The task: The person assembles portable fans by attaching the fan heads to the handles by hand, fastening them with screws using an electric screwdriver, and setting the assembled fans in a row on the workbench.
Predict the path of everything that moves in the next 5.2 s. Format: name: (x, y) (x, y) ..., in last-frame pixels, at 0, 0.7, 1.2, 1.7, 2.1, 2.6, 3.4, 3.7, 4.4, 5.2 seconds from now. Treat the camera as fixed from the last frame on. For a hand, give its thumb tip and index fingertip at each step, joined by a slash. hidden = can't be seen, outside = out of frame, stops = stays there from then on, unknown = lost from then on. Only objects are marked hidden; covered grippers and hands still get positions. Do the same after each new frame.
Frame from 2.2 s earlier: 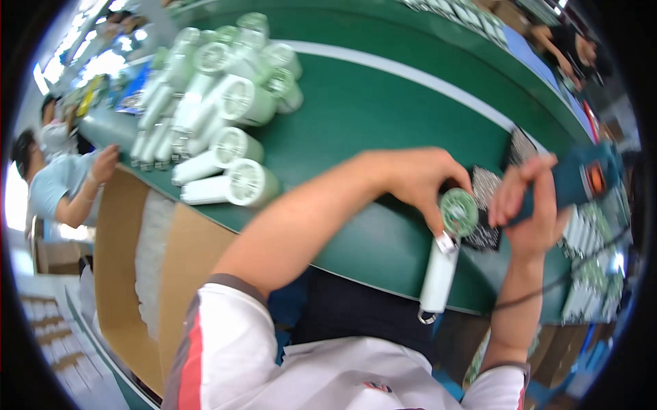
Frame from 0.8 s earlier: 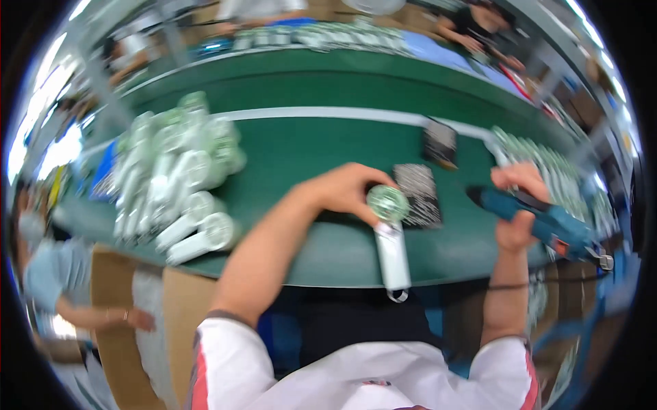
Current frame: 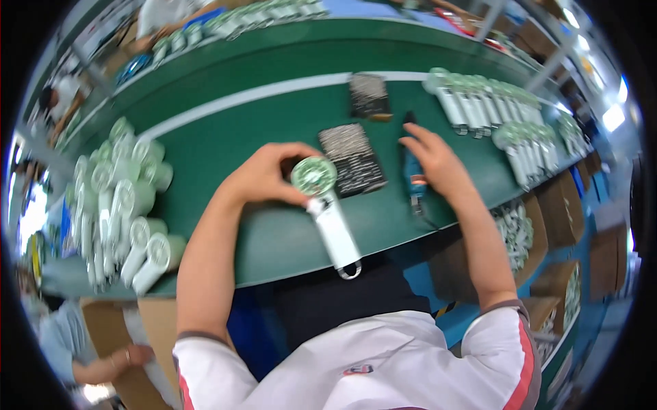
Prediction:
mint-green and white handheld fan: (328, 215) (310, 164) (304, 117) (302, 115) (305, 109) (305, 137) (304, 142) (300, 138) (307, 133) (330, 96)
left hand: (310, 204)/(322, 162) (288, 152)/(281, 124) (286, 140)/(247, 98) (298, 147)/(229, 95) (291, 142)/(232, 93) (273, 134)/(261, 108) (279, 142)/(263, 113) (280, 141)/(262, 106) (286, 142)/(264, 101) (263, 125)/(260, 104)
right hand: (420, 163)/(408, 140) (370, 113)/(356, 91) (351, 134)/(346, 107) (354, 139)/(345, 111) (355, 136)/(353, 103) (343, 169)/(336, 145) (340, 174)/(329, 158) (341, 173)/(331, 156) (347, 164)/(338, 144) (386, 113)/(370, 95)

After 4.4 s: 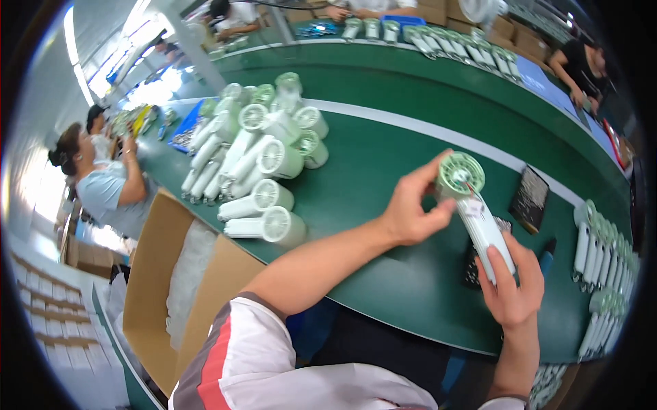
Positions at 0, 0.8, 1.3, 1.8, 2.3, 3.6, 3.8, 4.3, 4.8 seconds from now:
mint-green and white handheld fan: (477, 217) (509, 192) (525, 190) (512, 185) (558, 209) (589, 322) stops
left hand: (451, 205)/(451, 152) (438, 173)/(445, 151) (440, 188)/(449, 165) (438, 187)/(444, 169) (435, 182)/(440, 162) (468, 206)/(469, 183) (460, 202)/(464, 178) (405, 167)/(412, 137) (239, 148)/(245, 128)
right hand: (486, 259)/(494, 243) (540, 235)/(536, 205) (563, 220)/(532, 202) (554, 220)/(526, 203) (556, 257)/(578, 238) (585, 324)/(597, 321) (590, 269)/(602, 256) (549, 208)/(549, 197) (547, 223)/(550, 216)

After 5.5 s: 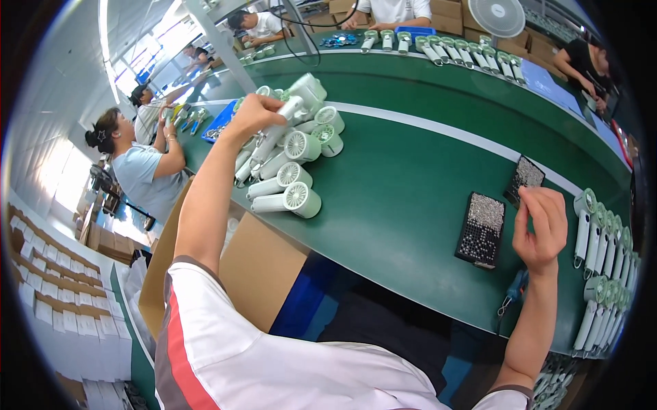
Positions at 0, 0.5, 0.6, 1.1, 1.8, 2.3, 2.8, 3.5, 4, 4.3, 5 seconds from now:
mint-green and white handheld fan: (284, 116) (454, 127) (463, 142) (460, 175) (455, 172) (445, 166) (450, 181) (455, 191) (473, 250) (473, 259) (477, 266)
left hand: (282, 122)/(285, 109) (441, 137)/(460, 133) (458, 160)/(467, 149) (462, 193)/(469, 173) (459, 180)/(467, 172) (458, 177)/(467, 159) (464, 201)/(476, 175) (455, 190)/(474, 197) (465, 250)/(475, 273) (466, 260)/(477, 282) (464, 266)/(482, 283)
right hand: (530, 201)/(528, 189) (490, 227)/(499, 195) (473, 232)/(490, 192) (467, 227)/(479, 198) (459, 230)/(476, 195) (470, 221)/(483, 193) (467, 225)/(486, 200) (455, 239)/(480, 223) (536, 232)/(503, 188) (540, 221)/(502, 211) (550, 221)/(504, 214)

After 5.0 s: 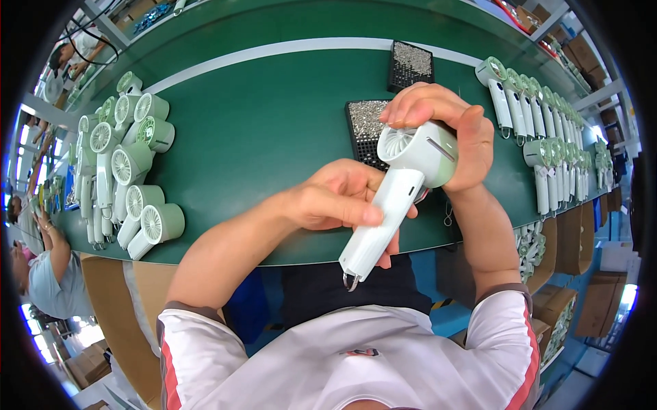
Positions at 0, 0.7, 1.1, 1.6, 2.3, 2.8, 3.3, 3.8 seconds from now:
teal electric screwdriver: (460, 140) (460, 140) (460, 140) (460, 140) (463, 157) (524, 67) (478, 85) (464, 88)
mint-green and white handheld fan: (396, 195) (315, 82) (321, 88) (322, 96) (322, 108) stops
left hand: (383, 213)/(413, 211) (343, 99)/(337, 90) (350, 100)/(343, 102) (353, 103)/(348, 113) (345, 116)/(335, 122) (347, 120)/(336, 124) (347, 121)/(333, 129) (347, 122)/(333, 130)
right hand: (484, 114)/(407, 121) (362, 140)/(357, 133) (361, 139)/(354, 143) (382, 133)/(380, 139) (468, 156)/(452, 131) (537, 48)/(509, 25) (503, 74)/(484, 74) (486, 73)/(456, 69)

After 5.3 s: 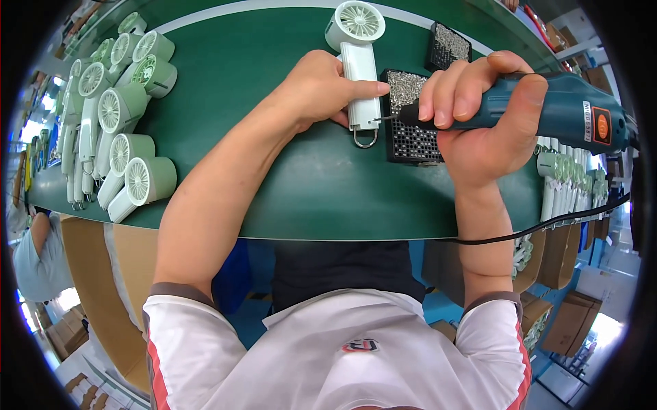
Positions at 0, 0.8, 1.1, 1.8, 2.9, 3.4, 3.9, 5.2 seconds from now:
teal electric screwdriver: (518, 107) (501, 98) (513, 94) (495, 144) (484, 151) stops
mint-green and white handheld fan: (360, 70) (364, 70) (362, 67) (367, 44) (361, 57) (332, 138) (354, 174) (383, 177)
left hand: (394, 89)/(370, 94) (390, 92)/(366, 95) (384, 90)/(365, 93) (384, 75)/(355, 68) (376, 94)/(346, 94) (342, 181)/(319, 168) (321, 124)/(304, 153) (349, 104)/(345, 117)
right hand: (553, 99)/(494, 48) (473, 71)/(440, 74) (451, 68)/(433, 84) (494, 128)/(497, 110) (444, 33)/(427, 9) (372, 111)/(337, 57) (385, 136)/(346, 84) (446, 127)/(381, 91)

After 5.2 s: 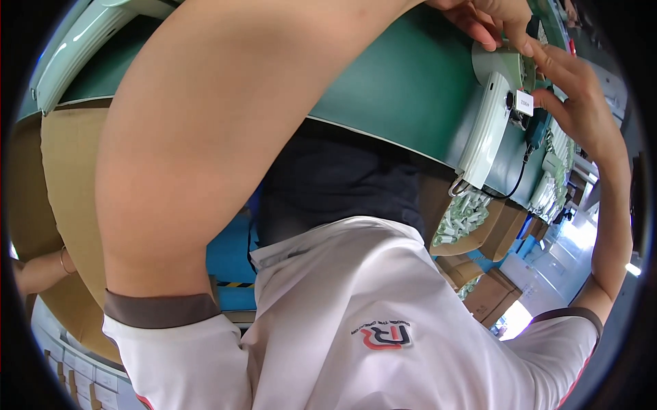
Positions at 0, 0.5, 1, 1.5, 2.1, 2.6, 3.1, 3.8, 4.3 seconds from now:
mint-green and white handheld fan: (495, 115) (486, 113) (413, 45) (459, 37) (446, 31) (440, 36) (419, 69) (450, 94) (456, 102)
left hand: (534, 46)/(514, 46) (515, 44)/(493, 48) outside/(459, 6) (495, 9)/outside (446, 38)/outside (454, 48)/outside (468, 69)/(453, 23) (478, 54)/(460, 38) (449, 59)/(486, 31)
right hand: (547, 104)/(526, 43) (530, 97)/(512, 36) (496, 59)/(508, 50) (496, 72)/(508, 62) (467, 45)/(479, 52) (493, 41)/(491, 46) (486, 76)/(481, 31) (492, 94)/(487, 48) (493, 93)/(480, 20)

